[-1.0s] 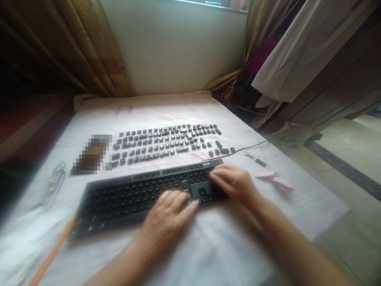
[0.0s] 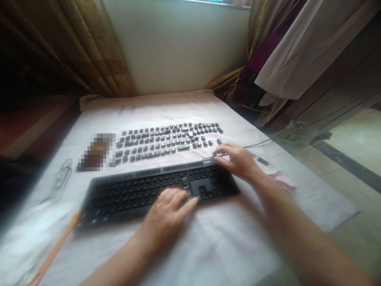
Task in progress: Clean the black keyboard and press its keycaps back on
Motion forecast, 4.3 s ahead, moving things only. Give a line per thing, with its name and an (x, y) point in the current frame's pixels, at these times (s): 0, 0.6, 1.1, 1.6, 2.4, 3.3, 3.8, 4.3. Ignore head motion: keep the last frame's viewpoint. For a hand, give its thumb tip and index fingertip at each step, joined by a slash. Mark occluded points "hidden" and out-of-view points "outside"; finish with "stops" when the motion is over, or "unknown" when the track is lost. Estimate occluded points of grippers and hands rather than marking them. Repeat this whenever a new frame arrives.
small black keycap: (214, 154) (209, 186) (208, 186) (204, 192) (202, 196) (203, 196) (203, 194) hidden
left hand: (185, 207)/(196, 200) (185, 207)/(196, 200) (186, 213)/(194, 206) (187, 212)/(195, 206) (187, 212)/(195, 206) (192, 209)/(204, 199) stops
right hand: (216, 157)/(214, 155) (212, 186)/(209, 184) (211, 186)/(209, 186) (208, 192)/(204, 192) (209, 197)/(202, 199) (211, 197)/(204, 194) (209, 196)/(203, 194) (215, 182)/(208, 184)

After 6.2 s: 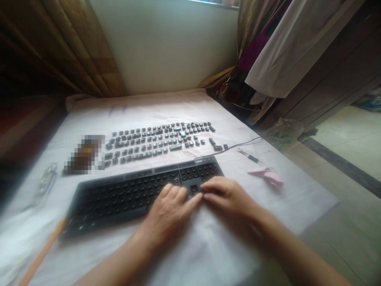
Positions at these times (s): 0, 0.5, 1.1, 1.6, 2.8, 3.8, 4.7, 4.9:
wide black keycap: (218, 148) (218, 148) (218, 148) (218, 146) (212, 191) stops
left hand: (188, 205)/(201, 195) (189, 205)/(200, 195) (185, 205)/(195, 195) (175, 209)/(183, 200) (201, 206)/(210, 193) stops
right hand: (205, 194)/(200, 192) (207, 193)/(204, 197) (224, 150)/(220, 149) (217, 149)/(215, 147) (214, 194)/(208, 190) (219, 189)/(213, 191) (226, 147)/(222, 145) (225, 147)/(222, 146)

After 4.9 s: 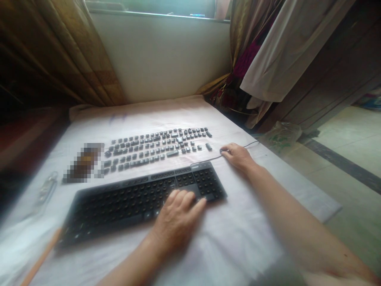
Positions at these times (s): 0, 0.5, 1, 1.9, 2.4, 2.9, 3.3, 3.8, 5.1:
small black keycap: (222, 151) (220, 188) (217, 194) (216, 193) (216, 192) (216, 192) (216, 192) (216, 192) hidden
left hand: (195, 213)/(205, 201) (195, 212)/(205, 201) (196, 214)/(204, 201) (195, 212)/(204, 201) (173, 209)/(182, 198) (173, 207)/(181, 196) (168, 212)/(178, 203) (141, 207)/(145, 192) (99, 173)/(101, 176)
right hand: (222, 152)/(219, 151) (224, 189)/(218, 187) (221, 197)/(217, 196) (220, 192)/(213, 192) (212, 168)/(209, 170) (216, 150)/(219, 160) (219, 154)/(220, 161) (215, 155)/(218, 162) (214, 158)/(215, 161)

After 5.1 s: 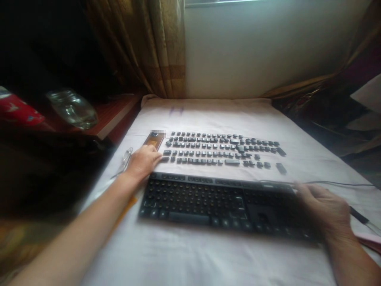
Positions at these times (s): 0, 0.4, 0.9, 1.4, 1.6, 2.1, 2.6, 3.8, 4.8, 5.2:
wide black Shift keycap: (163, 159) (163, 159) (152, 180) (150, 202) stops
left hand: (162, 157)/(161, 160) (162, 161)/(163, 159) (151, 182)/(154, 176) (145, 204)/(151, 198) (145, 203)/(153, 198) (145, 205)/(152, 203) (145, 204)/(152, 202) (144, 201)/(145, 200) (143, 197)/(143, 200) (143, 197)/(142, 201)
right hand: (297, 185)/(297, 189) (296, 186)/(297, 190) (295, 186)/(299, 191) (299, 180)/(296, 175) (189, 200)/(185, 199) (159, 206)/(156, 206) (156, 204)/(154, 206) (163, 193)/(161, 199) (173, 161)/(175, 160) (171, 160)/(174, 159)

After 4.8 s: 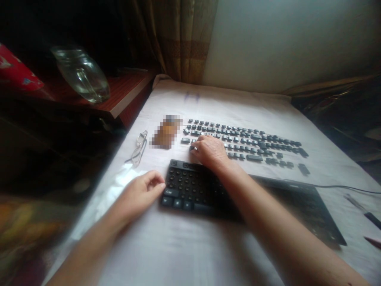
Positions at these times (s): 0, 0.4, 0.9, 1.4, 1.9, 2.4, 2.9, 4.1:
small black keycap: (192, 149) (193, 145) (182, 192) (182, 195) stops
left hand: (163, 185)/(162, 188) (164, 185)/(161, 188) (173, 194)/(183, 193) (173, 199)/(186, 199) (175, 199)/(184, 199) (175, 199)/(184, 198) (175, 200)/(183, 199) (180, 200)/(185, 201)
right hand: (192, 150)/(193, 149) (193, 149)/(193, 148) (185, 197)/(183, 194) (185, 196)/(182, 192) (188, 195)/(184, 191) (185, 196)/(182, 195) (192, 198)/(185, 195) (190, 197)/(186, 196)

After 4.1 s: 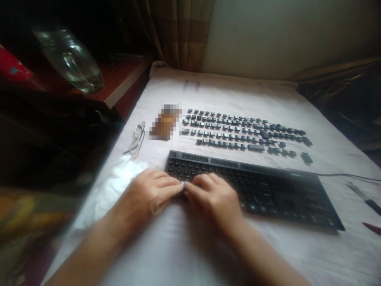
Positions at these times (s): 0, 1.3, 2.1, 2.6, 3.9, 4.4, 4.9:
small black keycap: (199, 141) (199, 141) (202, 140) (192, 186) (191, 187) stops
left hand: (179, 190)/(184, 191) (162, 176)/(173, 178) (159, 173)/(169, 173) (173, 193)/(190, 187) (178, 194)/(191, 191) (176, 193)/(190, 191) (158, 169)/(170, 162)
right hand: (189, 187)/(186, 186) (213, 152)/(210, 154) (200, 143)/(199, 141) (191, 189)/(188, 183) (194, 188)/(188, 187) (197, 183)/(189, 183) (249, 167)/(240, 167)

